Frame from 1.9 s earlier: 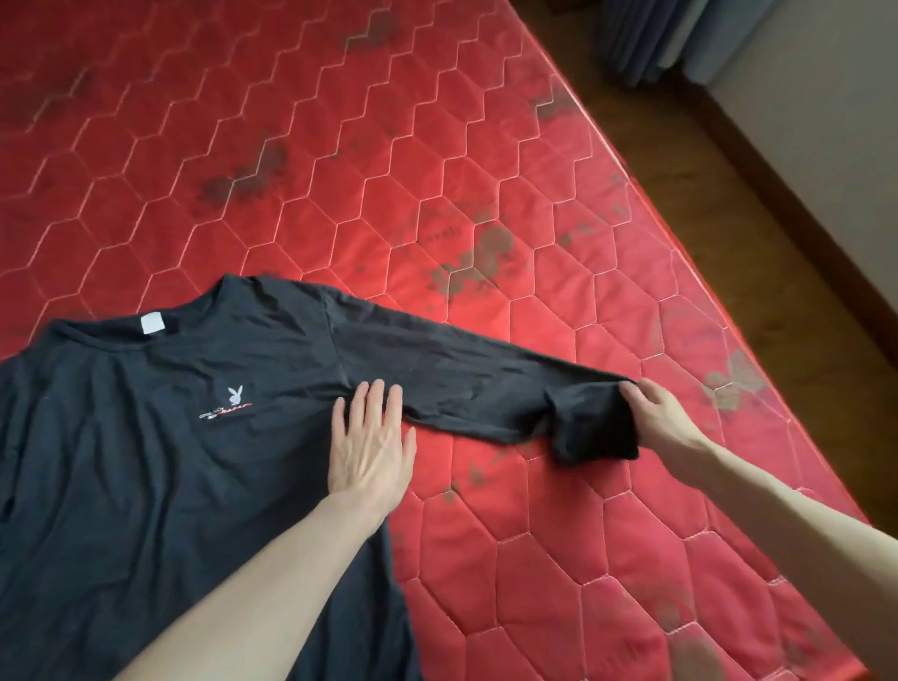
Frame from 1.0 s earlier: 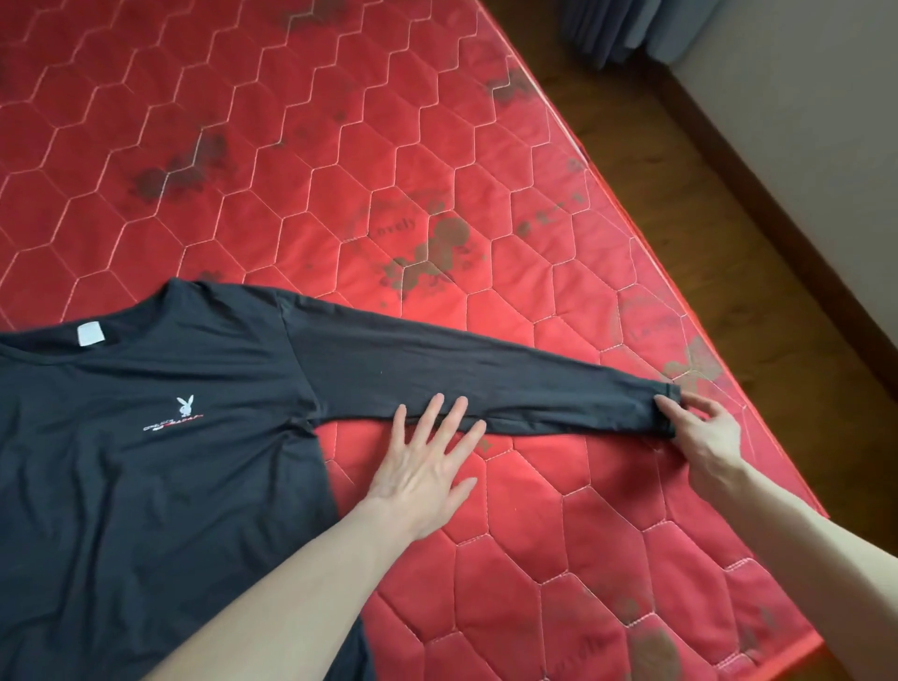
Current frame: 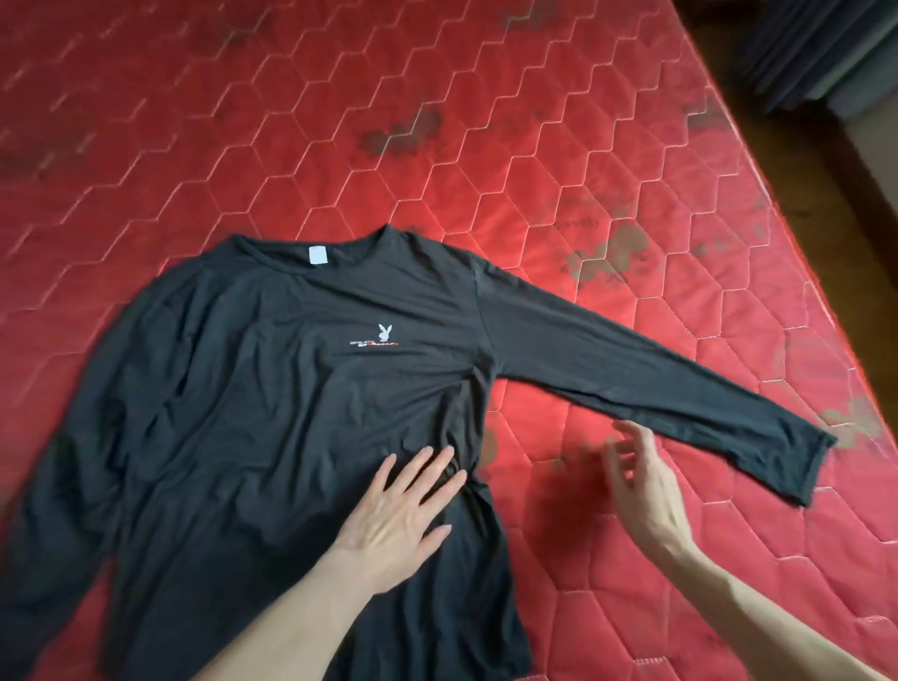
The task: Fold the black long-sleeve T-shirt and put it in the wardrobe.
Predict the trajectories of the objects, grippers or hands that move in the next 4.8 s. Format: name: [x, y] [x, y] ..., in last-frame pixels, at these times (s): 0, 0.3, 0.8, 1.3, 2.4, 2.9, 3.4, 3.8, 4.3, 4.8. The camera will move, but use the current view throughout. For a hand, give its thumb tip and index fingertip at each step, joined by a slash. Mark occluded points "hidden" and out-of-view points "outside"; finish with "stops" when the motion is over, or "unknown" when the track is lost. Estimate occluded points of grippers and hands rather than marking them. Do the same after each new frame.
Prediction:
black long-sleeve T-shirt: [312, 438] [307, 446] [326, 454] [307, 490] [320, 493] [244, 505] [149, 528] [101, 532] [69, 531] [55, 523]
left hand: [444, 529]/[453, 472] [340, 614]/[352, 543] [201, 663]/[149, 644] [151, 662]/[160, 642] [10, 594]/outside outside outside outside outside outside
right hand: [604, 449]/[610, 430] [476, 524]/[503, 530] [506, 615]/[518, 633] [520, 647]/[522, 659] [216, 617]/[230, 566] [50, 501]/[61, 441] [14, 492]/[27, 442] outside outside outside

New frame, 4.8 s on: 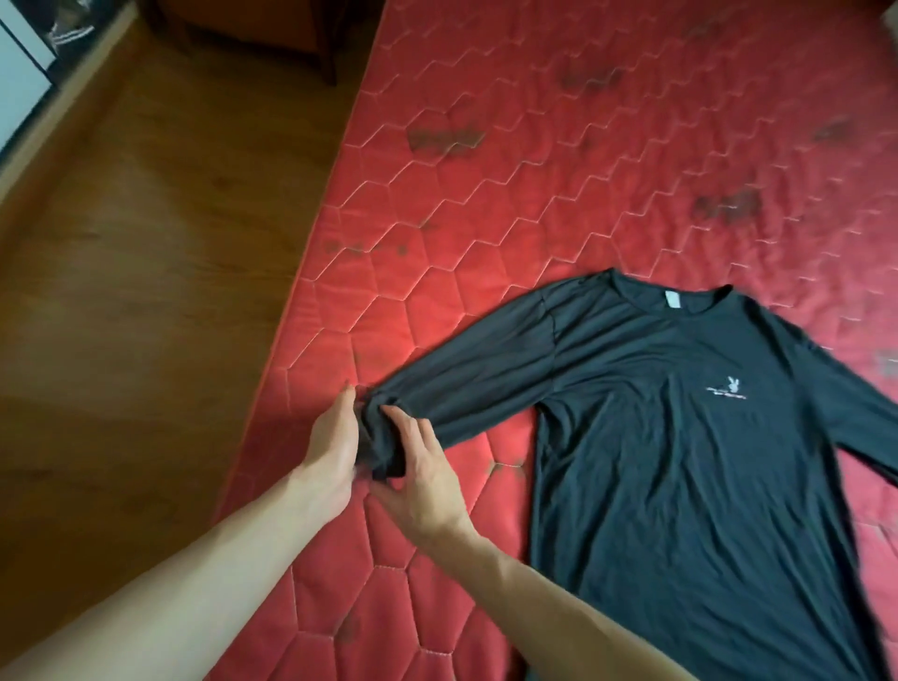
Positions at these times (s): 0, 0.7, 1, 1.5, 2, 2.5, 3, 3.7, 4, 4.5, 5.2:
black long-sleeve T-shirt: [681, 470] [724, 475] [692, 465] [689, 452] [675, 448] [689, 448] [695, 454] [686, 451] [765, 436] [710, 437] [683, 444]
left hand: [353, 388]/[373, 407] [554, 373]/[562, 313] [566, 357]/[573, 317] [568, 333]/[570, 320] [536, 295]/[523, 295] [693, 382]/[686, 350] [801, 430]/[795, 389] [816, 437]/[819, 402] [787, 373]/[790, 362] [650, 315]/[648, 322] [563, 345]/[555, 361]
right hand: [368, 477]/[387, 404] [817, 335]/[806, 323] [825, 400]/[823, 390] [817, 372]/[816, 376] [731, 383]/[739, 352] [823, 422]/[832, 399] outside outside outside [657, 354]/[652, 332] [793, 390]/[822, 377]

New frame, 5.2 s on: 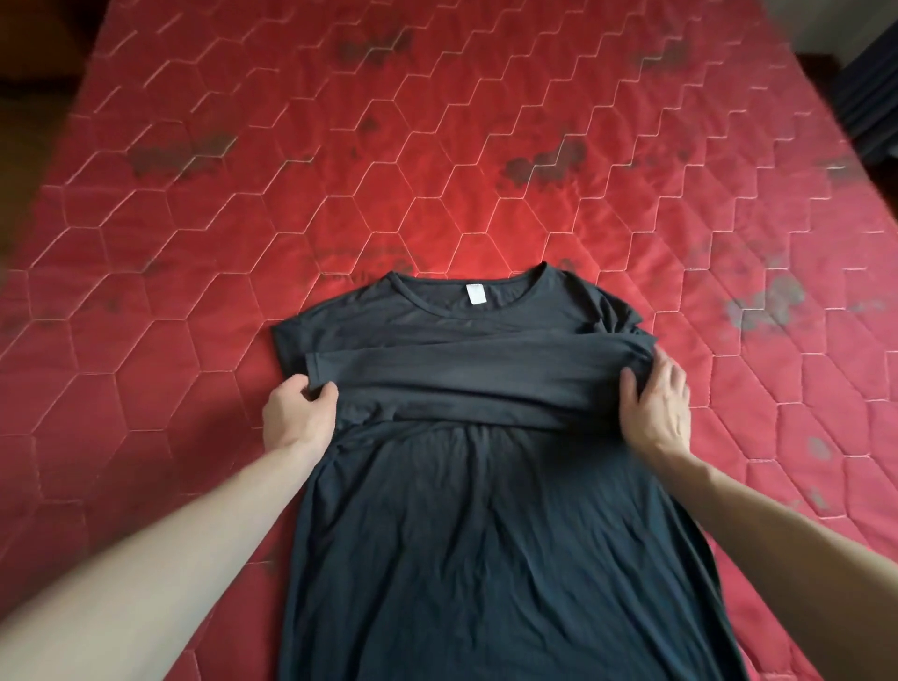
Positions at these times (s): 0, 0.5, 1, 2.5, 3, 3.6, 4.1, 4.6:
black long-sleeve T-shirt: [491, 477] [490, 469] [488, 466] [506, 543] [507, 547] [500, 469] [494, 455] [494, 452]
left hand: [325, 386]/[316, 409] [333, 383]/[320, 389] [326, 386]/[317, 393] outside outside [282, 519]/[295, 528] [354, 522]/[383, 463] [360, 508]/[347, 466]
right hand: [624, 376]/[658, 351] [679, 318]/[673, 312] [656, 330]/[663, 314] outside outside [709, 473]/[704, 469] [635, 461]/[609, 407] [646, 418]/[666, 420]

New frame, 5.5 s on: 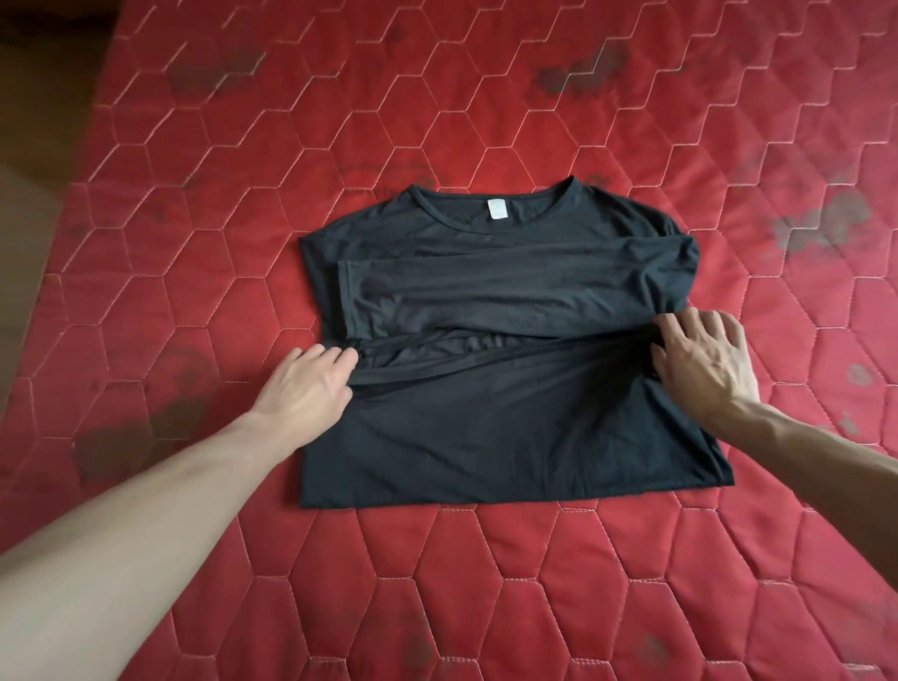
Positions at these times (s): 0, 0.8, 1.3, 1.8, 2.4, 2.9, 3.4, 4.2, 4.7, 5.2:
black long-sleeve T-shirt: [505, 358] [502, 353] [501, 355] [497, 365] [505, 473] [505, 399] [496, 391] [506, 390] [499, 389] [390, 383]
left hand: [339, 385]/[343, 371] [294, 335]/[288, 345] [340, 514]/[390, 451] [280, 499]/[336, 428] [235, 568]/[264, 577] [277, 328]/[286, 336] [324, 332]/[310, 311] [392, 393]/[362, 348] [368, 423]/[338, 365] [323, 402]/[345, 402]
right hand: [666, 352]/[674, 336] [651, 372]/[658, 345] [680, 494]/[654, 437] [725, 477]/[702, 416] [791, 604]/[791, 620] [744, 339]/[734, 365] [675, 352]/[680, 325] [656, 405]/[702, 364] [664, 413]/[690, 415] [433, 368]/[437, 315]

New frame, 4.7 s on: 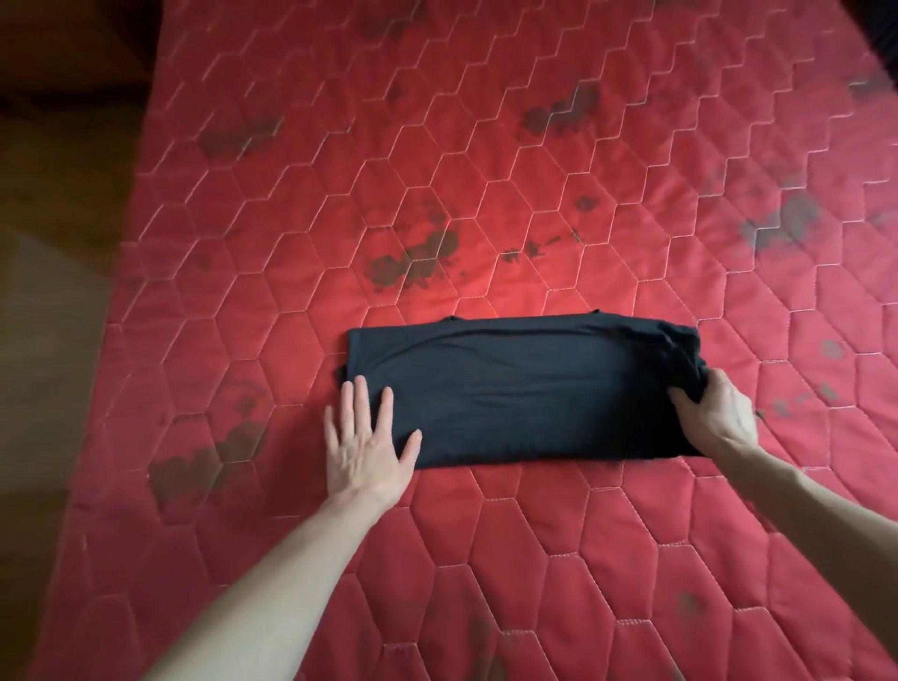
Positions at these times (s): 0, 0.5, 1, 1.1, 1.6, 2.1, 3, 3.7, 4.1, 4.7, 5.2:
black long-sleeve T-shirt: [522, 390] [434, 390] [419, 393] [420, 395] [427, 396] [420, 394] [419, 393] [428, 393] [433, 395] [420, 402] hidden
left hand: [414, 429]/[382, 380] [376, 413]/[393, 412] [393, 366]/[391, 376] [390, 378]/[381, 374] [381, 362]/[365, 360] [332, 313]/[332, 313] [348, 333]/[350, 327] [364, 381]/[332, 352] [386, 378]/[351, 394] [338, 376]/[322, 381] unknown
right hand: [670, 395]/[692, 395] [473, 372]/[472, 328] [359, 432]/[372, 383] [358, 442]/[367, 399] [460, 432]/[474, 387] [459, 430]/[474, 389] [474, 374]/[489, 334] [491, 375]/[523, 340] [474, 386]/[483, 391] [492, 370]/[490, 369] unknown

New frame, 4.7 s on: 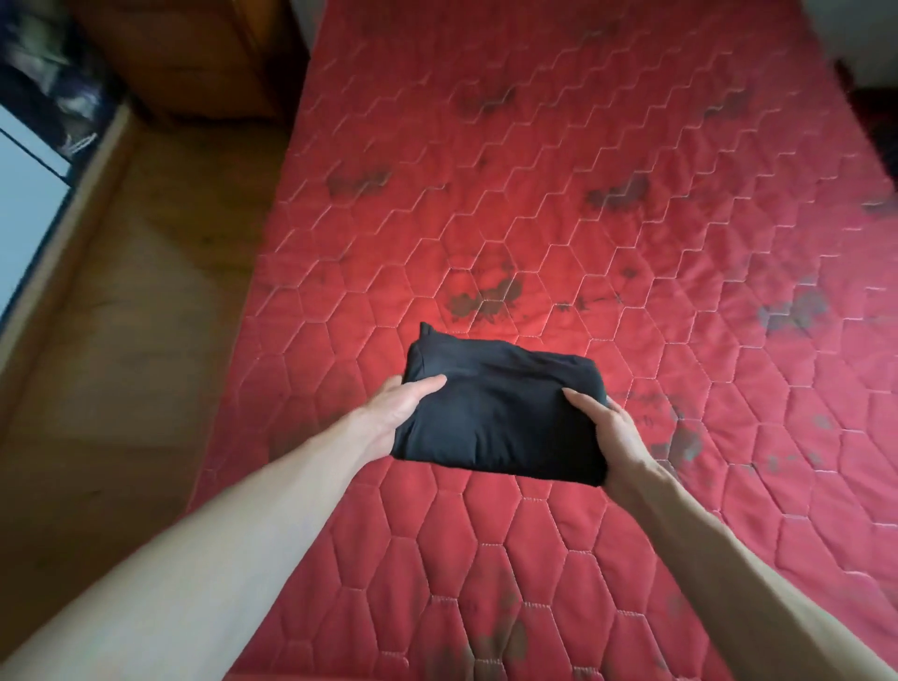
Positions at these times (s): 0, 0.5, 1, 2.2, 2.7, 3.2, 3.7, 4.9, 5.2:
black long-sleeve T-shirt: [502, 407] [544, 389] hidden hidden hidden outside outside outside outside
left hand: [449, 381]/[432, 383] [209, 235]/[285, 251] unknown
right hand: [557, 393]/[554, 392] [809, 291]/[775, 249] unknown

